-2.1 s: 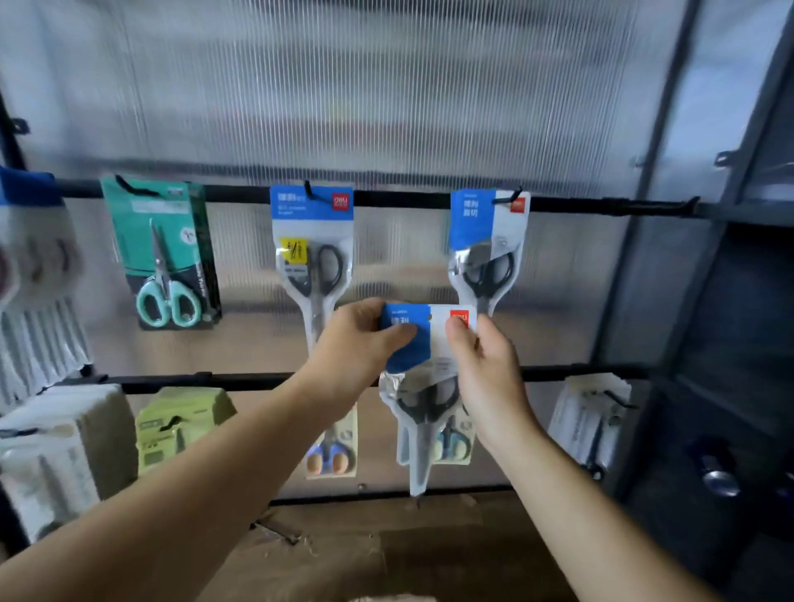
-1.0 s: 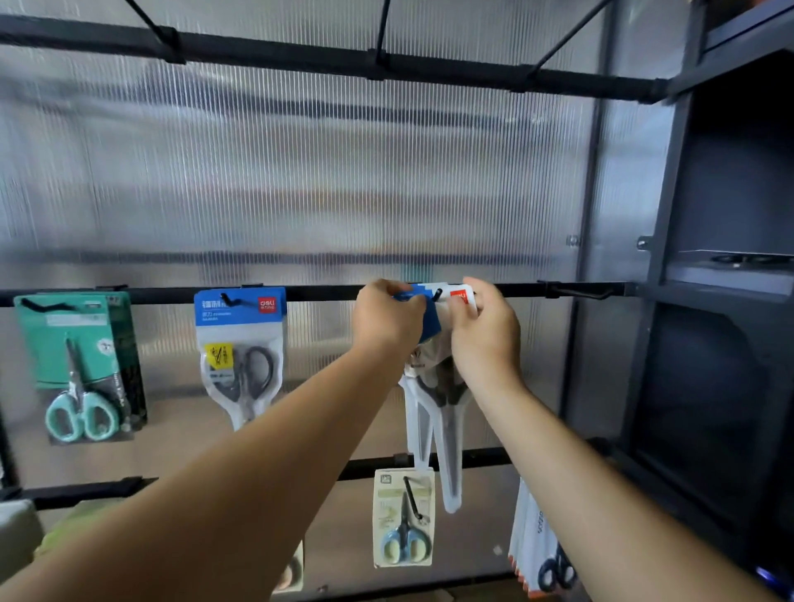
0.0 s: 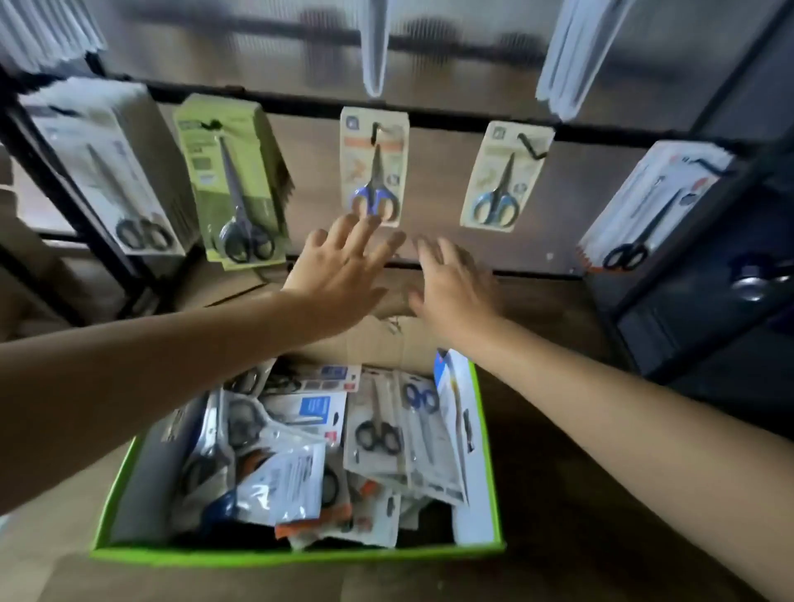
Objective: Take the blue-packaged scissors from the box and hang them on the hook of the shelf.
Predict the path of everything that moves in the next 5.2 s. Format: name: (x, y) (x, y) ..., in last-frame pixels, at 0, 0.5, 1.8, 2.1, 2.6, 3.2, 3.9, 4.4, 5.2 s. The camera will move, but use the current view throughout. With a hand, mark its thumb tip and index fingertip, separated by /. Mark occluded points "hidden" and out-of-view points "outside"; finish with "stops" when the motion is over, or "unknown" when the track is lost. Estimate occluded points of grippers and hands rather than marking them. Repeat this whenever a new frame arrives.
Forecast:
bunch of blue-and-white scissors pouches: hidden hidden (298, 363) (311, 317) (292, 330) (300, 371) (325, 396) (333, 371) (332, 314)
left hand: (388, 288)/(399, 225) (273, 415)/(280, 357) (267, 469)/(288, 430) (235, 404)/(234, 406) (248, 343)/(257, 345) (230, 322)/(247, 326) (218, 407)/(253, 387) (252, 407)/(256, 391) (292, 293)/(302, 260)
right hand: (403, 284)/(418, 233) (309, 405)/(315, 372) (324, 408)/(318, 399) (322, 368)/(313, 350) (302, 368)/(292, 356) (312, 396)/(301, 394) (313, 373)/(310, 370) (327, 350)/(320, 344) (342, 289)/(334, 280)

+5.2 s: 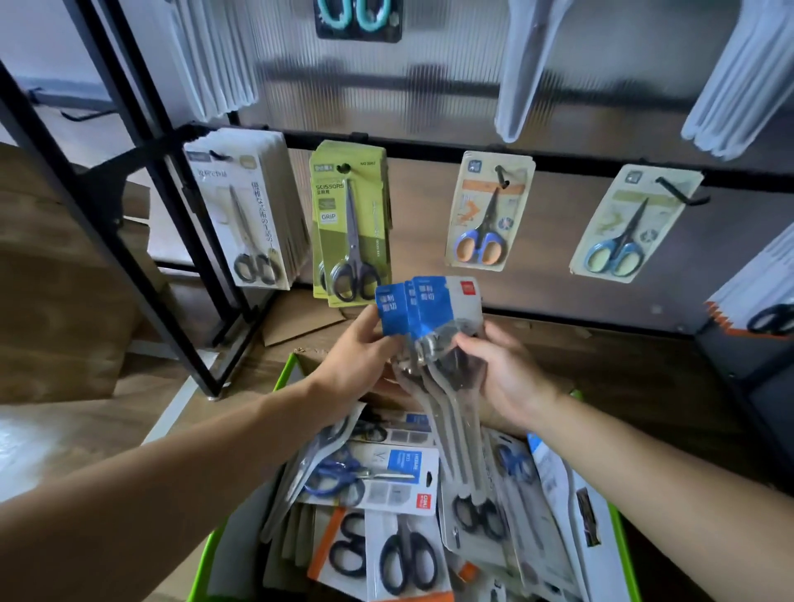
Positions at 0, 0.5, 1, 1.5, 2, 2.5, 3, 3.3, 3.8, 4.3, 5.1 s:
bunch of blue-and-white scissors pouches: (443, 366) (465, 327) (650, 209) outside outside outside outside outside outside outside outside
left hand: (405, 341)/(417, 307) (433, 265)/(446, 252) (623, 108)/(626, 101) outside outside outside outside outside outside outside outside
right hand: (452, 340)/(446, 329) (461, 280)/(460, 272) (649, 108)/(646, 132) outside outside outside outside outside outside outside outside

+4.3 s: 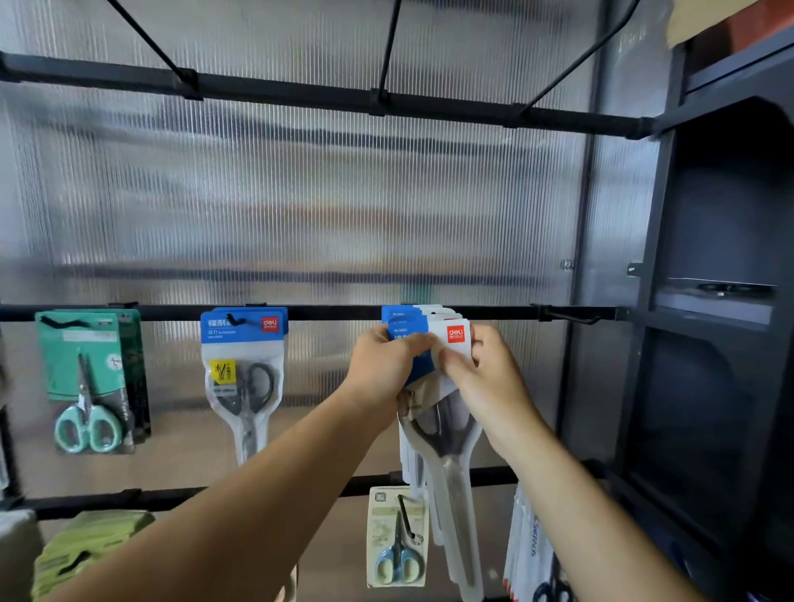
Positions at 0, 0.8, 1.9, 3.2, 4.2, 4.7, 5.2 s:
bunch of blue-and-white scissors pouches: (443, 422) (438, 416) (447, 393) (421, 376) hidden hidden hidden
left hand: (435, 340)/(435, 333) (420, 330)/(425, 332) (424, 301)/(422, 312) (414, 366)/(377, 321) outside outside outside
right hand: (440, 343)/(449, 331) (459, 323)/(457, 330) (467, 307)/(470, 308) (429, 360)/(451, 348) outside outside outside

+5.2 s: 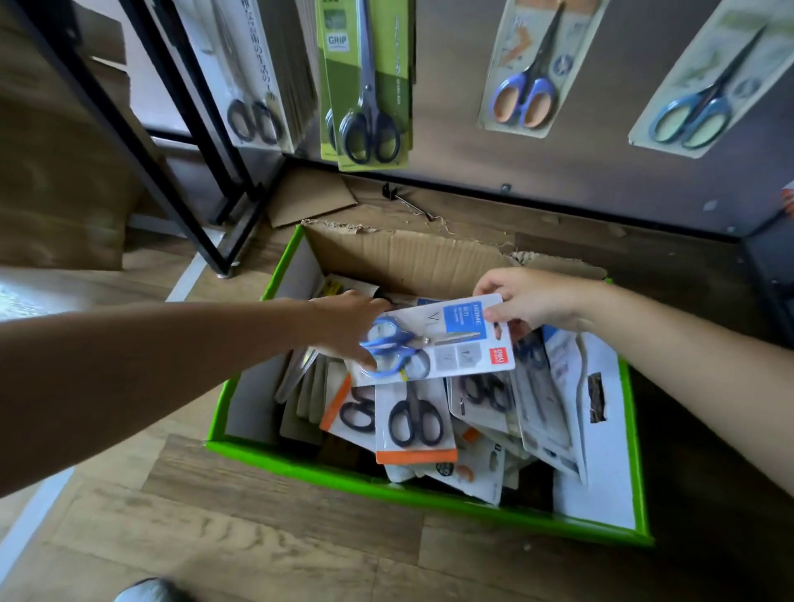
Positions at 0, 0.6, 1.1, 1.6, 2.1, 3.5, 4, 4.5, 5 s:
carded blue-handled scissors: (432, 340) (397, 364) (408, 327) (518, 235) (537, 132) outside outside hidden hidden
left hand: (375, 367)/(384, 310) (338, 358)/(351, 349) (363, 300)/(378, 276) (456, 166)/(453, 184) (464, 35)/(464, 61) outside outside unknown
right hand: (486, 315)/(476, 308) (436, 328)/(437, 310) (427, 298)/(422, 308) (482, 207)/(490, 229) (536, 229)/(520, 204) outside outside unknown

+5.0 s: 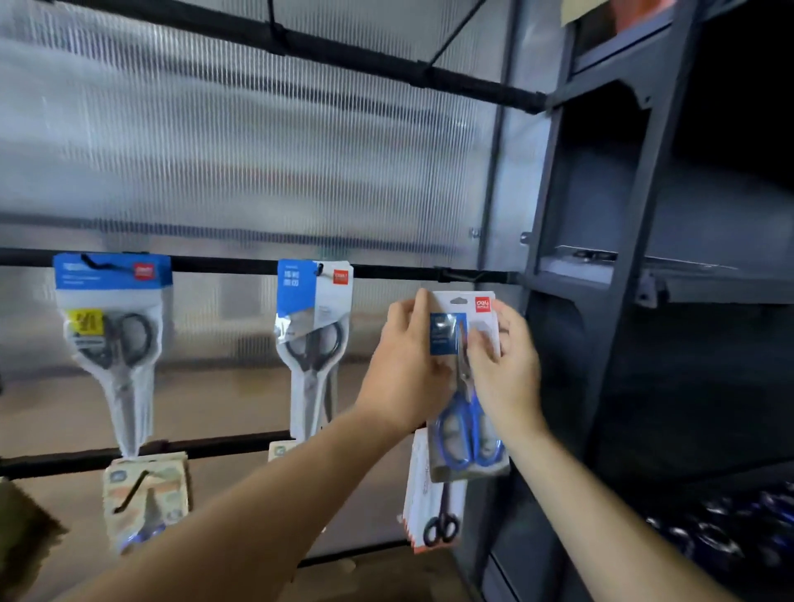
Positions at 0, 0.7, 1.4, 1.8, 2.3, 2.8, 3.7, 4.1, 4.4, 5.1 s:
carded blue-handled scissors: (465, 385) (475, 359) (437, 322) (454, 325) stops
left hand: (444, 355)/(427, 288) (469, 326)/(458, 283) (437, 359)/(432, 300) (329, 496)/(336, 424) outside outside outside outside outside outside
right hand: (472, 330)/(486, 302) (487, 302)/(491, 279) (448, 338)/(476, 300) (349, 468)/(376, 422) outside outside outside outside outside (122, 594)/(118, 594)

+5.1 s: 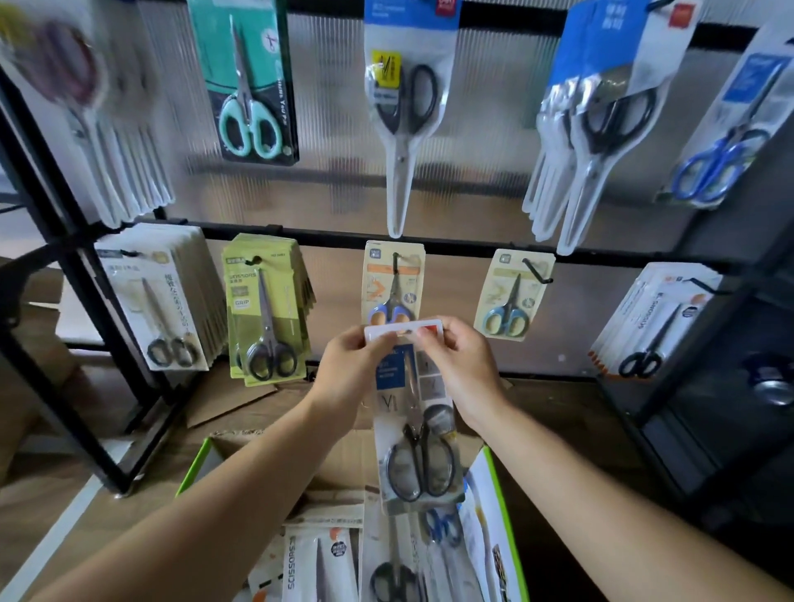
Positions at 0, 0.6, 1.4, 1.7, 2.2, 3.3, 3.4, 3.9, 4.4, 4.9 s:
carded black-handled HOME scissors: (414, 416) (372, 357) (399, 273) (430, 216) (446, 151) (175, 4) outside outside outside outside
left hand: (393, 335)/(397, 335) (358, 259)/(362, 267) (375, 124)/(377, 145) (392, 74)/(380, 67) (442, 73)/(436, 69) outside outside outside unknown
right hand: (417, 330)/(413, 329) (386, 263)/(380, 249) (414, 158)/(417, 115) (459, 83)/(469, 37) outside outside outside outside unknown

